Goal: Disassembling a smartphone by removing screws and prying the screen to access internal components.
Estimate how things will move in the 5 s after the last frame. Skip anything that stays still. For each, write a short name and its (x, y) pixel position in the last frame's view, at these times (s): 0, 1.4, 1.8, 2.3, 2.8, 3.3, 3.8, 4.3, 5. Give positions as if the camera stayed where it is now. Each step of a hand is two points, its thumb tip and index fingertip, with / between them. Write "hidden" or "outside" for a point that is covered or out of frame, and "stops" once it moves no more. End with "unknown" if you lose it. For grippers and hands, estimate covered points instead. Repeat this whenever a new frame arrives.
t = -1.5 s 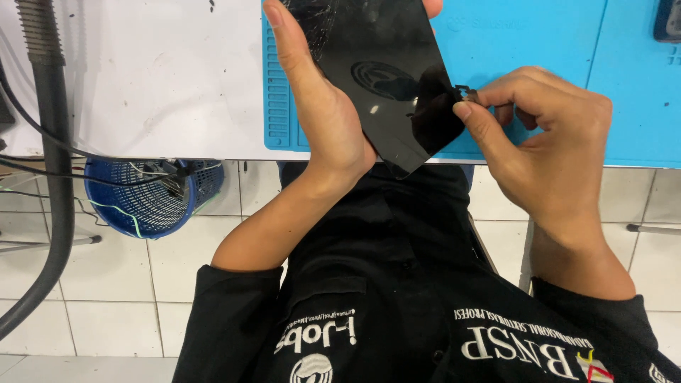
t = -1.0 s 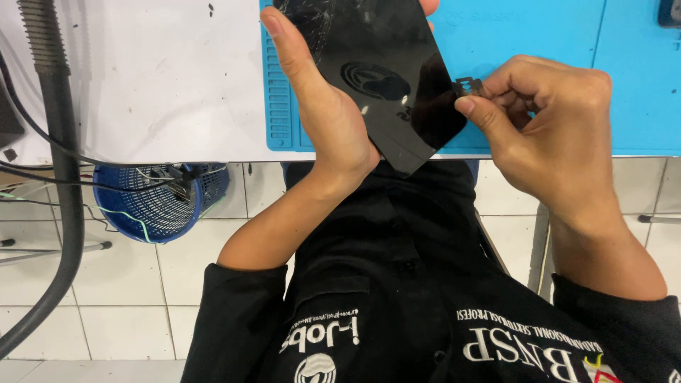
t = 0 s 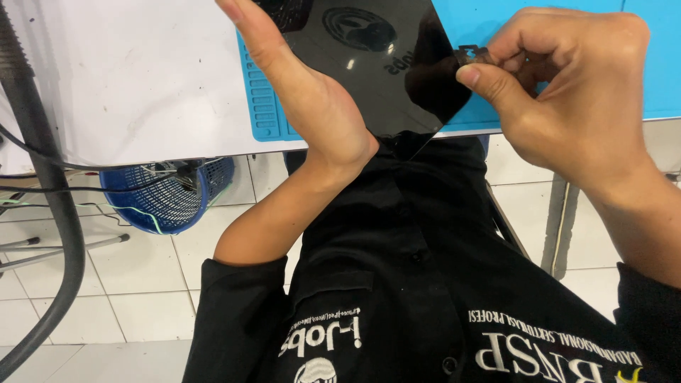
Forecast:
cracked black phone screen: (367, 53) (358, 31) (366, 4) (361, 1) (360, 2) stops
small metal razor blade: (472, 56) (470, 54) (475, 42) (472, 52) (473, 49) (471, 48) (466, 53) (465, 44) (470, 38)
left hand: (252, 32)/outside (225, 8)/outside outside outside stops
right hand: (461, 63)/(494, 84) (449, 67)/(479, 81) (455, 61)/(488, 85) (455, 58)/(479, 77) (455, 62)/(475, 75) (454, 63)/(481, 78) (470, 63)/(484, 83) (470, 45)/(483, 70) (458, 46)/(478, 69)

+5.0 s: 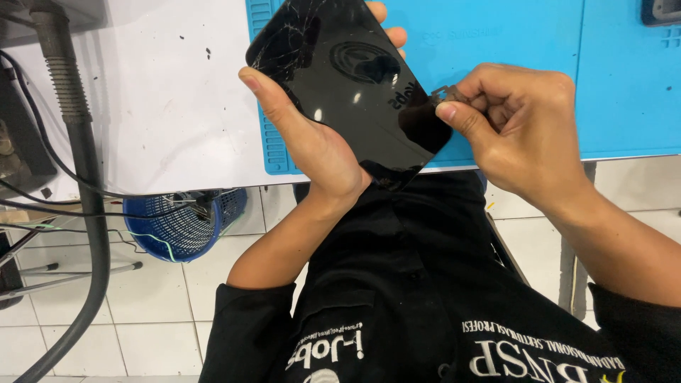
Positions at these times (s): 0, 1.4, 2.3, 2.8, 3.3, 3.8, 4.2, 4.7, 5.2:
cracked black phone screen: (350, 82) (346, 88) (350, 87) (349, 88) (349, 82) (350, 83) (349, 85) (353, 84) (380, 98)
small metal razor blade: (447, 97) (444, 101) (448, 98) (445, 98) (446, 95) (444, 94) (443, 96) (443, 105) (563, 95)
left hand: (245, 72)/(364, 23) (243, 78)/(363, 23) (241, 82)/(373, 27) (240, 82)/(366, 28) (242, 78)/(364, 23) (242, 76)/(362, 26) (241, 76)/(366, 28) (241, 75)/outside (238, 86)/outside
right hand: (438, 102)/(456, 121) (437, 103)/(457, 123) (437, 108)/(460, 125) (434, 107)/(462, 124) (434, 107)/(464, 123) (435, 106)/(458, 123) (432, 108)/(448, 121) (453, 109)/(462, 127) (558, 99)/(566, 110)

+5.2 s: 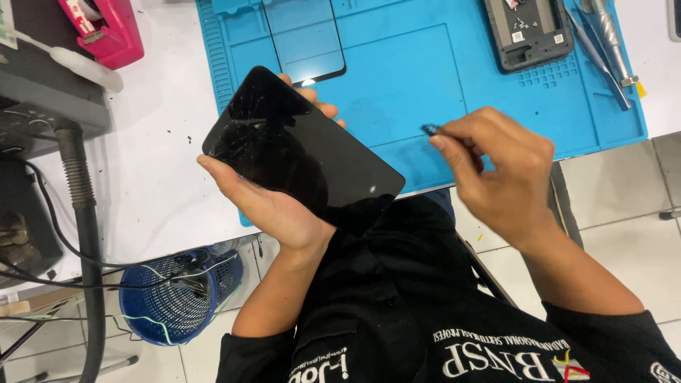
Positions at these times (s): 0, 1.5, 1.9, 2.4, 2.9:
cracked black phone screen: (304, 151) (547, 75) (561, 68) (555, 73) (555, 73)
small metal razor blade: (432, 131) hidden (508, 87) stops
clear glass panel with black border: (304, 34) (304, 34) (304, 34) (304, 34) outside
left hand: (201, 156)/(281, 85) (495, 96)/(527, 94) (467, 145)/(492, 119) (296, 79)/(266, 51) outside
right hand: (435, 134)/(444, 140) (527, 128)/(583, 62) (539, 118)/(597, 57) (462, 129)/(497, 91) (456, 136)/(455, 126)

